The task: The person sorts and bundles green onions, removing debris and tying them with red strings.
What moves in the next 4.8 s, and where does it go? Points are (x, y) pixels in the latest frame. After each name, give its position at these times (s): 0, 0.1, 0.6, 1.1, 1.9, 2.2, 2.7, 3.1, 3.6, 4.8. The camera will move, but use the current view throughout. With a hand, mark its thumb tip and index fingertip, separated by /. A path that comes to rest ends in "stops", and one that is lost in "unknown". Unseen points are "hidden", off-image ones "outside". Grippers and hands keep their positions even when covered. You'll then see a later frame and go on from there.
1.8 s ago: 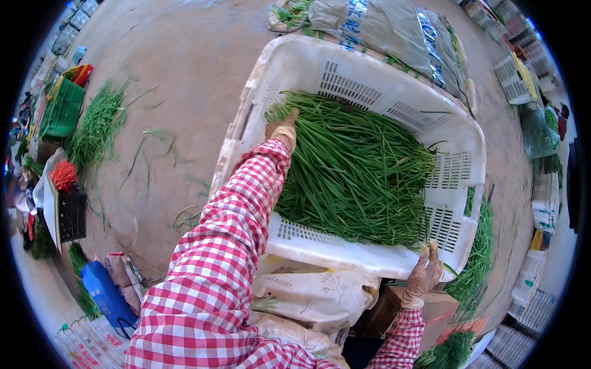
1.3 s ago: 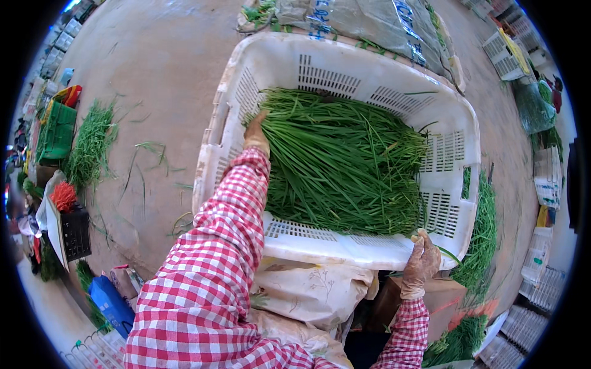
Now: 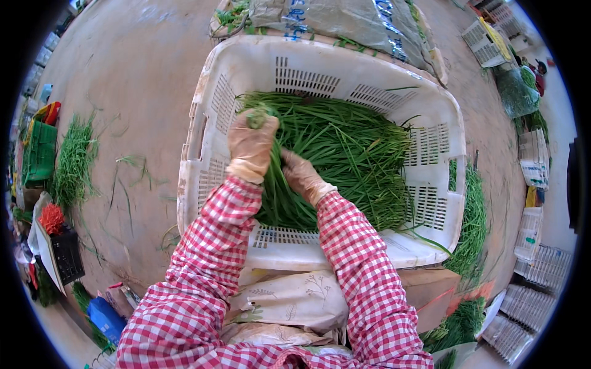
bunch of green onions: (275, 171) (249, 175) hidden (398, 319) (297, 355) (291, 351) (291, 353) (290, 347) (290, 351) (285, 362)
left hand: (275, 118)/(271, 112) (202, 127)/(202, 115) unknown
right hand: (283, 168)/(270, 147) (293, 198)/(287, 189) (408, 252)/(491, 113) (354, 343)/(374, 310) (411, 330)/(398, 318) (478, 326)/(471, 329) (326, 352)/(335, 343) (419, 321)/(426, 313) (316, 343)/(325, 331) (309, 361)/(319, 357)

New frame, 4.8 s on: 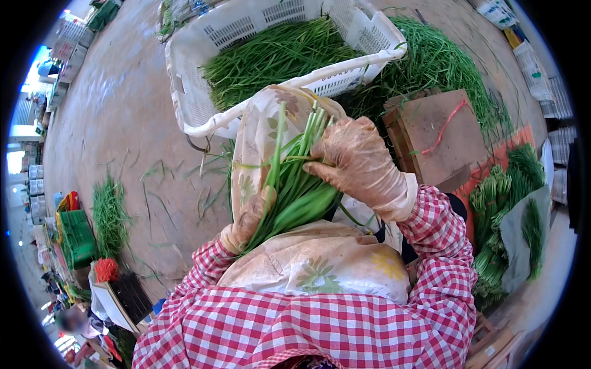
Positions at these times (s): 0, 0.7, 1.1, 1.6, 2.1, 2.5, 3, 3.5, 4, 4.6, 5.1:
bunch of green onions: (294, 184) (287, 177) (304, 192) (290, 179) (353, 147) (316, 157) (305, 176) (303, 181) (297, 181) (292, 179) (297, 179)
left hand: (251, 178)/(289, 172) (228, 175)/(271, 165) (271, 233)/(298, 192) (216, 192)/(271, 173) (332, 216)/(340, 154) (297, 190)/(313, 165) (287, 215)/(300, 188) (263, 189)/(279, 185) (265, 187)/(280, 186) (265, 190)/(278, 186) (257, 186)/(275, 184)
right hand: (312, 164)/(317, 151) (392, 148)/(397, 130) (312, 178)/(319, 160) (392, 130)/(398, 125) (385, 130)/(342, 118) (362, 110)/(338, 104) (334, 172)/(342, 143) (370, 128)/(372, 129) (326, 157)/(328, 143) (319, 151)/(326, 136) (391, 91)/(402, 85)

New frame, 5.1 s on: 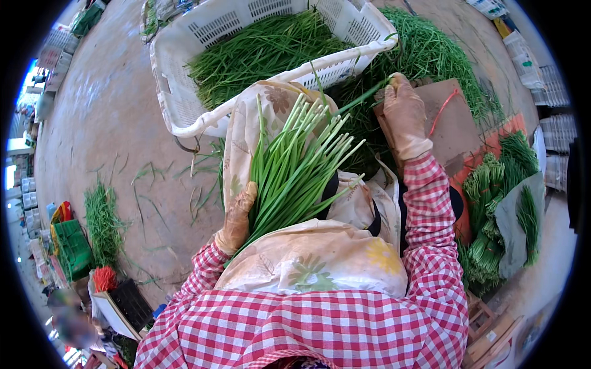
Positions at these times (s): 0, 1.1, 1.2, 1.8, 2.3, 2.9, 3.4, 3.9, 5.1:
bunch of green onions: (291, 175) (299, 178) (301, 181) (287, 173) (276, 177) (277, 173) (280, 172) (285, 180) (281, 178)
left hand: (251, 185)/(269, 181) (260, 194)/(276, 193) (263, 193)/(277, 195) (236, 184)/(266, 179) (221, 183)/(254, 176) (226, 186)/(253, 176) (242, 196)/(258, 181) (235, 188)/(264, 179) (235, 189)/(261, 174)
right hand: (383, 82)/(395, 75) (324, 136)/(324, 114) (320, 149)/(314, 115) (429, 67)/(414, 67) (345, 161)/(339, 155) (406, 95)/(401, 102) (305, 151)/(304, 122) (376, 38)/(382, 35) (455, 123)/(437, 150)

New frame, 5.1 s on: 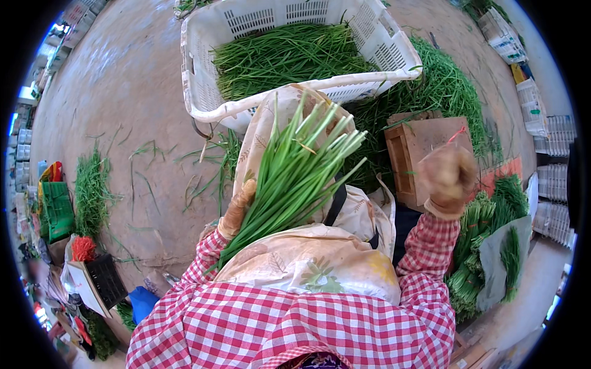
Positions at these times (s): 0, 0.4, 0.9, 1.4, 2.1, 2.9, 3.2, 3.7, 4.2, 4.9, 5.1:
bunch of green onions: (294, 180) (311, 149) (383, 111) (375, 166) (390, 168) (392, 187) (434, 114) (512, 114) (460, 142) (457, 153) (457, 153)
left hand: (247, 183)/(273, 173) (299, 160)/(297, 136) (352, 218)/(389, 170) (297, 91)/(362, 99) (356, 131)/(379, 101) (399, 118)/(404, 112) (491, 157)/(503, 122) unknown
right hand: (466, 158)/(448, 178) (303, 204)/(300, 175) (380, 110)/(354, 103) (377, 194)/(358, 180) (372, 207)/(364, 187) (382, 120)/(362, 88) (404, 180)/(432, 129) (457, 120)/(486, 102) (463, 155)/(473, 138) (421, 92)/(426, 71) (385, 81)/(383, 70)

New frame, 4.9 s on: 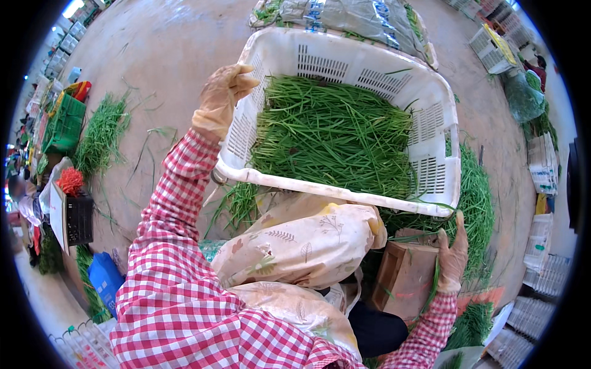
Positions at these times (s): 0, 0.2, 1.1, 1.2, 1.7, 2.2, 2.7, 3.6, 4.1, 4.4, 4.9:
white plastic basket: (340, 125) (341, 126) (336, 139) (336, 139) (338, 137) (340, 133) (346, 125) stops
thick bunch of green onions: hidden (327, 97) (327, 97) (328, 97) (333, 97) (331, 100) (338, 87) (320, 287) (285, 290) (315, 278) (355, 260)
left hand: (232, 66)/(247, 68) (265, 65)/(271, 70) (285, 107)/(292, 79) (287, 106)/(292, 80) (289, 108)/(288, 92) (293, 119)/(286, 103) (286, 110)/(301, 126) (277, 231)/(313, 241) (249, 240)/(287, 258) (322, 227)/(364, 260) (320, 255)/(328, 247)
right hand: (444, 232)/(461, 213) (419, 203)/(424, 190) (419, 204)/(414, 199) (418, 205)/(414, 200) (419, 208)/(414, 201) (414, 206)/(412, 199) (414, 200)/(411, 193) (407, 218)/(399, 189) (317, 288)/(298, 264) (292, 343)/(297, 301) (357, 264)/(342, 255)

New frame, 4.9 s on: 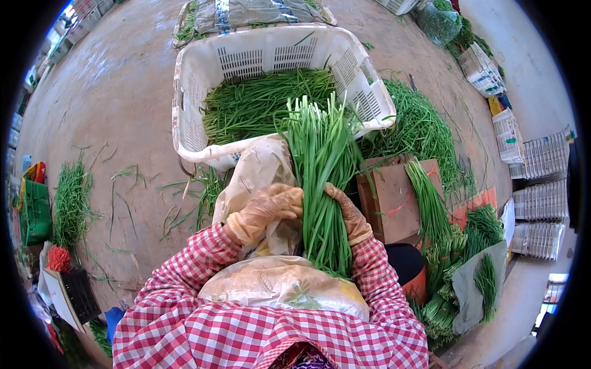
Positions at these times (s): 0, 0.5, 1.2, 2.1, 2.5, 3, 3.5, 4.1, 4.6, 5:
thick bunch of green onions: (323, 184) (321, 163) (275, 208) (273, 213) (278, 221) (276, 213) (266, 209) (260, 212) (261, 211) hidden
left hand: (291, 189)/(296, 186) (320, 192)/(340, 193) (238, 271)/(247, 239) (253, 271)/(254, 229) (256, 274)/(261, 248) (248, 260)/(236, 225) (231, 237)/(248, 218) (218, 231)/(244, 226) (213, 253)/(241, 234) unknown
right hand: (327, 187)/(312, 188) (309, 219)/(298, 214) (353, 156)/(341, 156) (355, 187)/(355, 179) (308, 206)/(314, 190) (321, 170)/(319, 171) (313, 199)/(322, 179) (301, 210)/(307, 184) (308, 196)/(303, 179) (308, 176)/(306, 167)

